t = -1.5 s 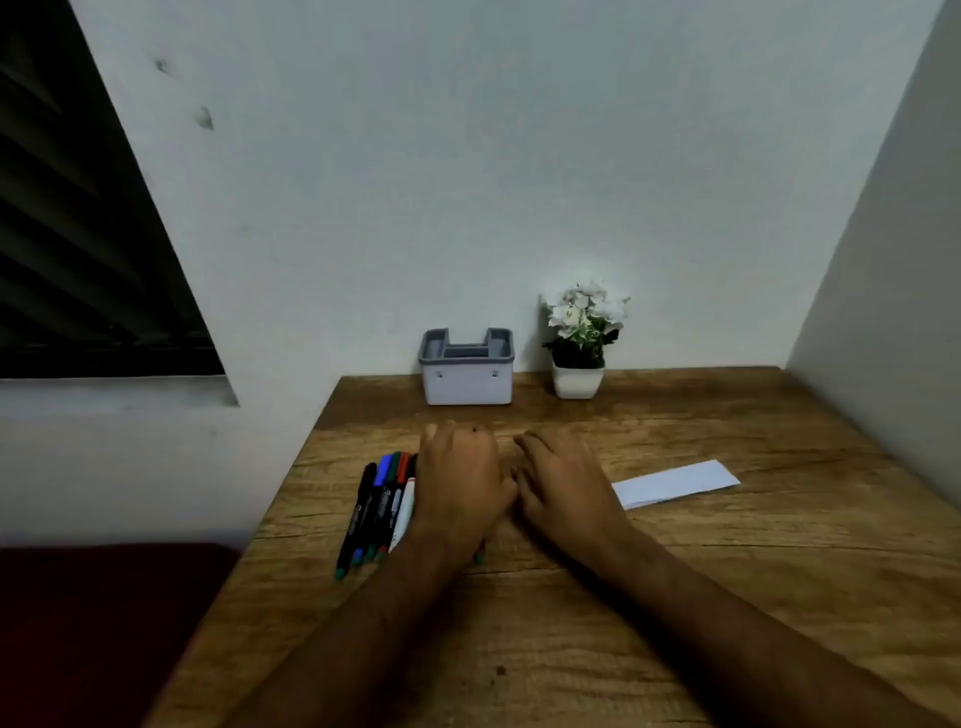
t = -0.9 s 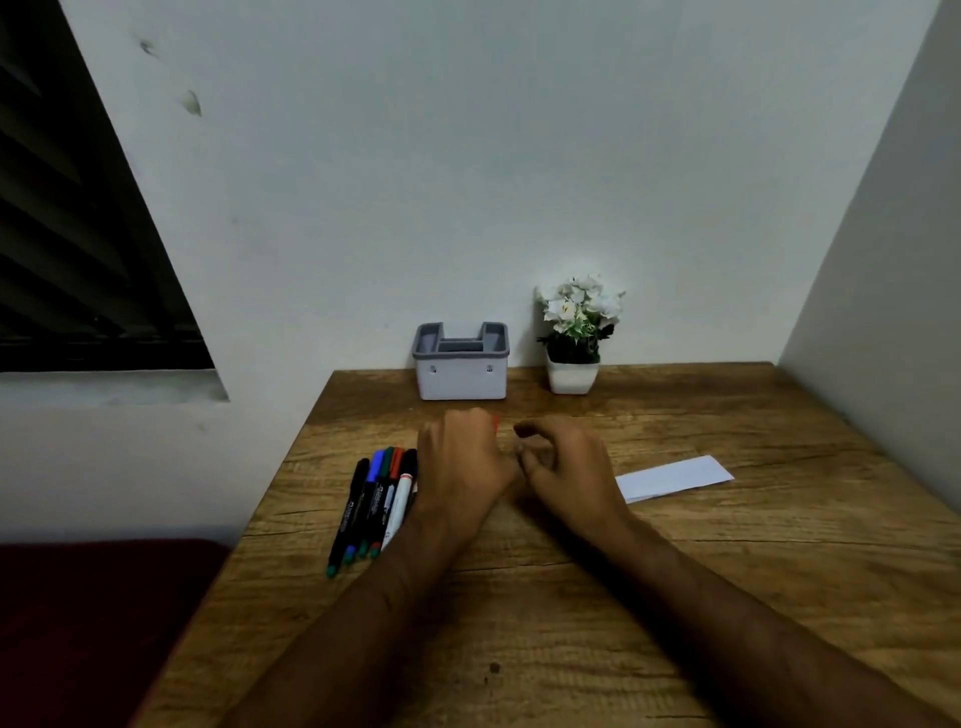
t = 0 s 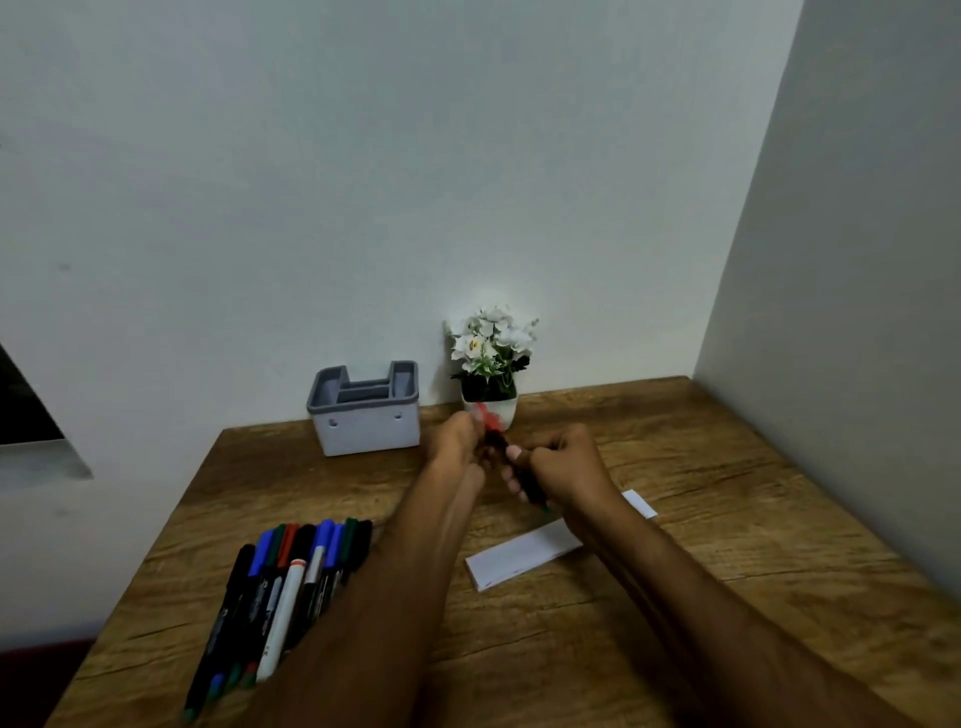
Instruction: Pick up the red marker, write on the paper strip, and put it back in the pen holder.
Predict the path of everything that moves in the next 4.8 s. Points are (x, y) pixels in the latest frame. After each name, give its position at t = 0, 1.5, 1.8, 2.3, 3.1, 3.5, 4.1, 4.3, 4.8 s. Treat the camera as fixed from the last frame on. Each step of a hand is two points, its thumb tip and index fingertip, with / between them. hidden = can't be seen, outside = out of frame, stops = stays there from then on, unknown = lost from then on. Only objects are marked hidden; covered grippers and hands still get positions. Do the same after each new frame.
red marker: (518, 467) (582, 465) (596, 455) (595, 506) (585, 526) (581, 530) (581, 530) (580, 529) (589, 526)
red marker cap: (488, 417) (492, 461) stops
white paper strip: (559, 539) (574, 542) (582, 521) stops
left hand: (480, 420)/(488, 422) (492, 534)/(462, 477) (509, 541)/(477, 484) (512, 542)/(479, 485) (517, 550)/(482, 484) stops
right hand: (512, 450)/(503, 472) (554, 457)/(546, 454) (561, 460)/(559, 449) (556, 513)/(543, 510) (540, 551)/(536, 546) (532, 548)/(530, 548) (531, 552)/(532, 554) (532, 554)/(534, 558) (541, 551)/(539, 550)

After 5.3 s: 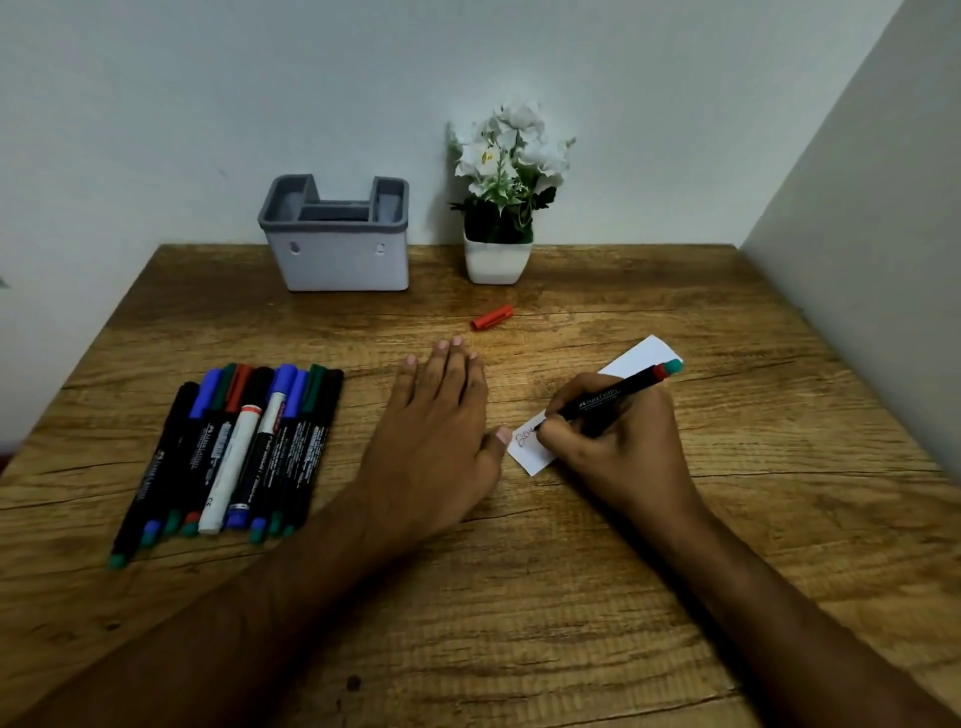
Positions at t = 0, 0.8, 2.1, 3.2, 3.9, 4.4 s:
red marker: (610, 395) (668, 310) (622, 319) (525, 279) (373, 128) (394, 188)
red marker cap: (493, 317) (493, 317) (529, 306) (462, 239) (355, 44) (396, 166)
left hand: (510, 422)/(478, 347) (508, 361)/(481, 361) (520, 313)/(519, 301) (485, 260)/(466, 234) (374, 80)/(351, 47) (385, 168)/(377, 158)
right hand: (550, 420)/(547, 422) (608, 317)/(605, 315) (595, 312)/(590, 303) (504, 284)/(510, 260) (423, 347)/(437, 341) (422, 347)/(435, 337)

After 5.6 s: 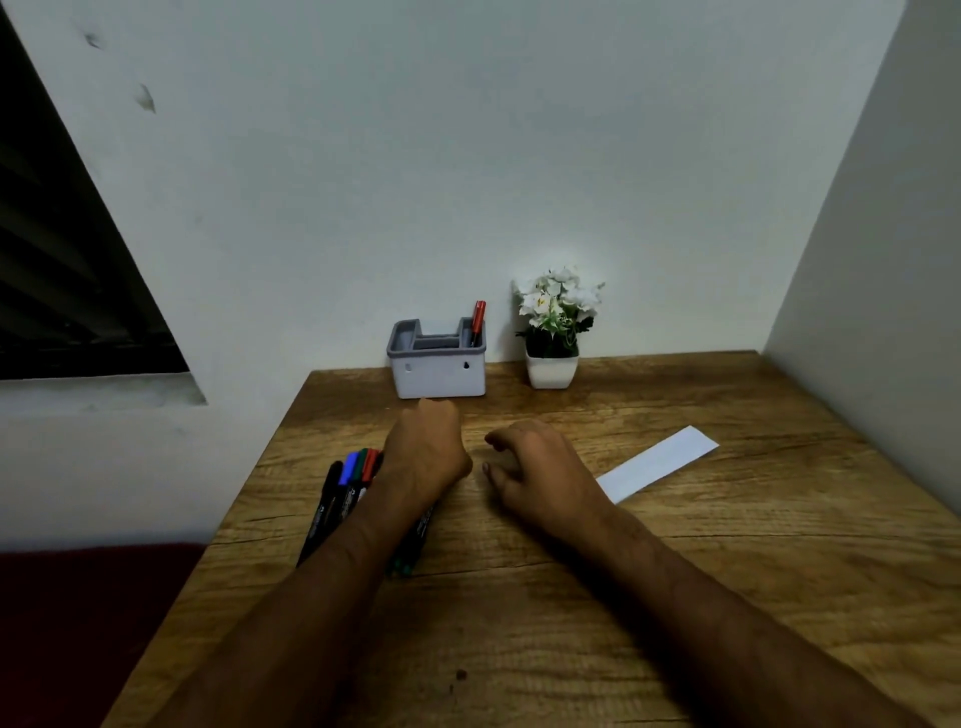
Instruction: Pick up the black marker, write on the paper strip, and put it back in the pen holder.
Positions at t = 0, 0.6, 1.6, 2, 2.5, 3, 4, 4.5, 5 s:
black marker: (420, 533) (512, 458) (605, 437) (652, 378) (678, 432) (658, 446) (652, 447) (654, 448) (686, 433)
black marker cap: hidden (504, 407) (530, 412) (529, 420) (529, 432) stops
left hand: (458, 453)/(451, 444) (498, 397)/(503, 393) (547, 392)/(534, 387) (551, 419)/(529, 420) (576, 477)/(569, 419) (578, 480)/(571, 428) stops
right hand: (485, 457)/(482, 428) (530, 413)/(523, 421) (584, 410)/(576, 423) (621, 417)/(609, 389) (624, 442)/(626, 434) (613, 467)/(608, 472) (611, 466)/(604, 474) (613, 463)/(609, 469) (637, 442)/(630, 446)

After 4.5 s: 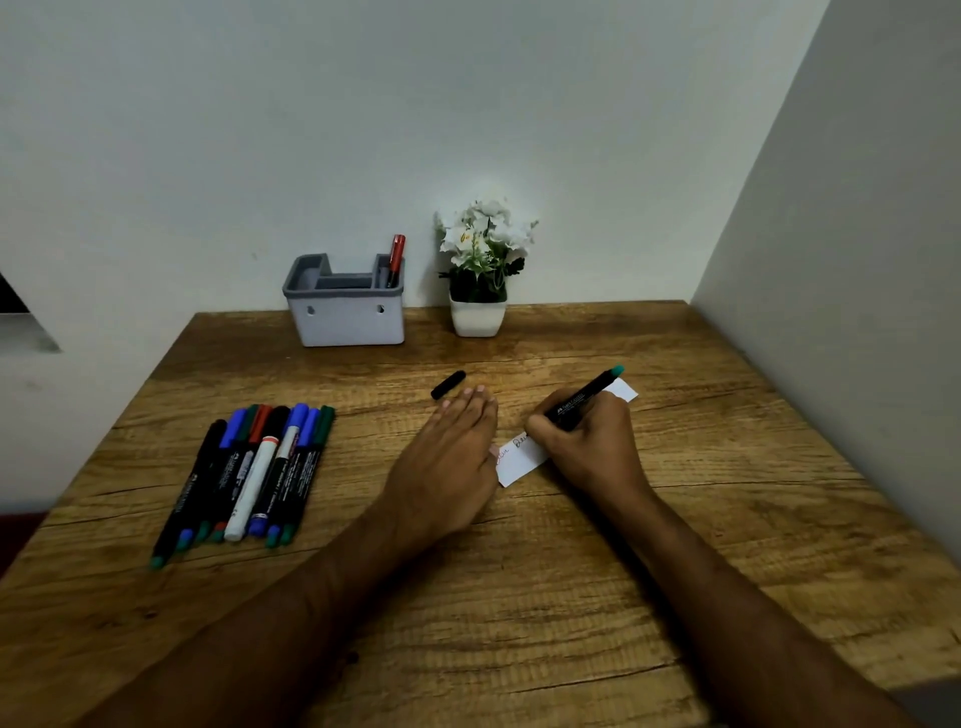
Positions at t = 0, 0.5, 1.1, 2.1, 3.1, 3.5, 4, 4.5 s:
black marker: (577, 402) (609, 386) (610, 347) (558, 337) (536, 337) (474, 319) (374, 223) (381, 232)
black marker cap: (447, 384) (447, 384) hidden (468, 315) (491, 316) (432, 275) (361, 167) (374, 190)
left hand: (497, 437)/(496, 385) (497, 430)/(495, 380) (462, 370)/(465, 373) (460, 312)/(458, 308) (470, 311)/(472, 297) (447, 287)/(423, 262) (377, 190)/(356, 153) (386, 207)/(373, 183)
right hand: (536, 417)/(532, 423) (562, 394)/(554, 399) (587, 335)/(569, 325) (554, 330)/(547, 321) (526, 327)/(519, 326) (471, 363)/(480, 327) (441, 367)/(435, 332) (437, 362)/(427, 344)

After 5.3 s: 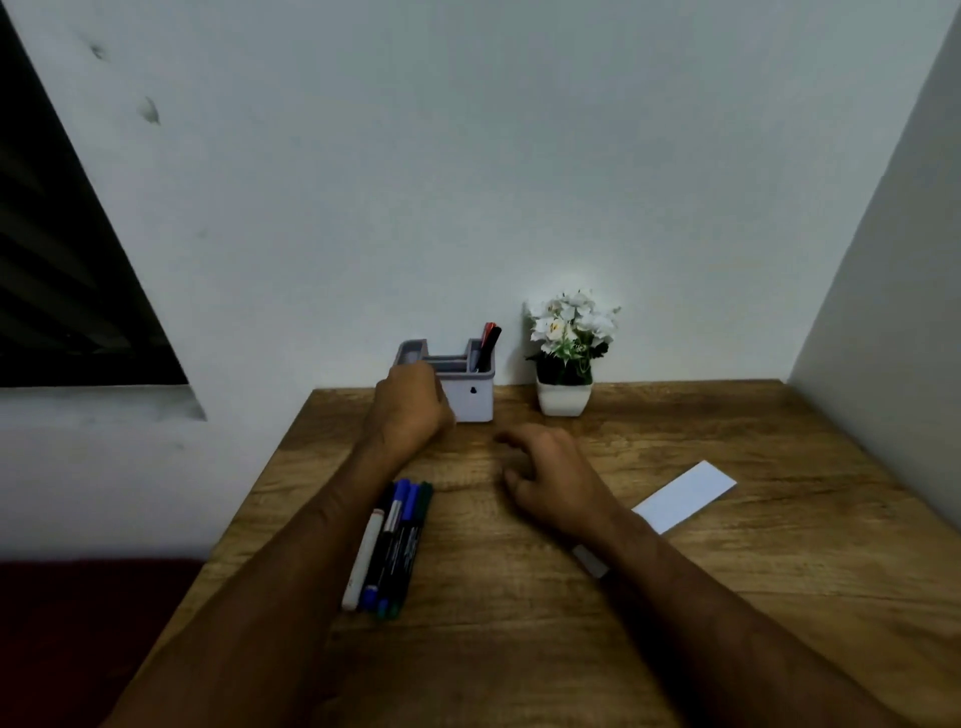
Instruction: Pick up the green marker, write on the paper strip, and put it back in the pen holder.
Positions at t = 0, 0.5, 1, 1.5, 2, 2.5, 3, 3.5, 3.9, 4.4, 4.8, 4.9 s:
green marker: (410, 548) (403, 586) (513, 523) (573, 499) (630, 481) (684, 429) (725, 451) (712, 499) (704, 489) stops
green marker cap: (422, 501) (463, 473) (509, 441) (533, 429) (531, 440) (529, 451) (528, 462) stops
left hand: (446, 416)/(436, 405) (442, 487)/(434, 463) (499, 439)/(508, 429) (530, 426)/(541, 425) (547, 437)/(525, 437) (558, 444)/(557, 439) (612, 519)/(600, 465) stops
right hand: (505, 464)/(493, 428) (504, 482)/(494, 442) (505, 462)/(512, 488) (541, 454)/(538, 482) (598, 434)/(598, 425) (665, 427)/(654, 407) (665, 441)/(668, 459) (650, 501)/(636, 493) (642, 495)/(637, 495) stops

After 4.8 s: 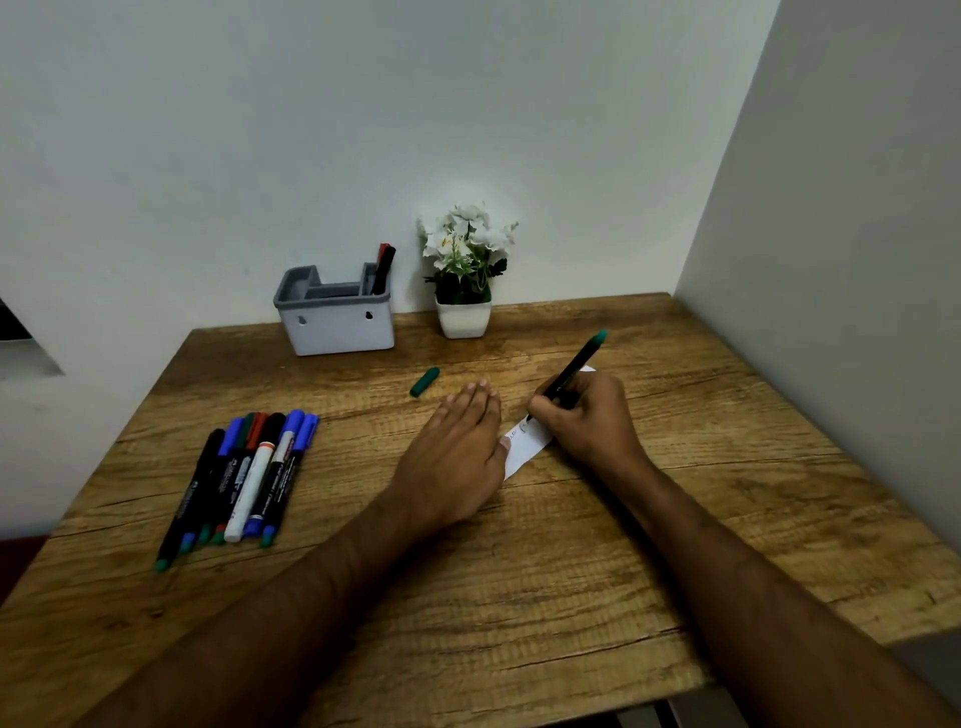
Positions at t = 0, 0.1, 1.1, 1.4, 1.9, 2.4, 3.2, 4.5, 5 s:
green marker: (568, 374) (567, 375) (609, 349) (595, 336) (550, 336) (517, 321) (492, 337) (355, 234) (370, 264)
green marker cap: (425, 381) (425, 381) (425, 381) (425, 373) (424, 361) (424, 349) (441, 323) (340, 170) (369, 242)
left hand: (506, 431)/(497, 383) (507, 432)/(498, 383) (504, 415)/(494, 379) (458, 376)/(464, 368) (429, 374)/(432, 376) (413, 333)/(414, 335) (427, 324)/(431, 317) (351, 185)/(339, 162) (373, 251)/(357, 238)
right hand: (533, 399)/(534, 403) (533, 400)/(534, 406) (567, 363)/(560, 375) (553, 339)/(552, 335) (550, 326)/(534, 330) (520, 320)/(510, 307) (494, 335)/(488, 327) (420, 375)/(416, 366) (422, 370)/(415, 358)

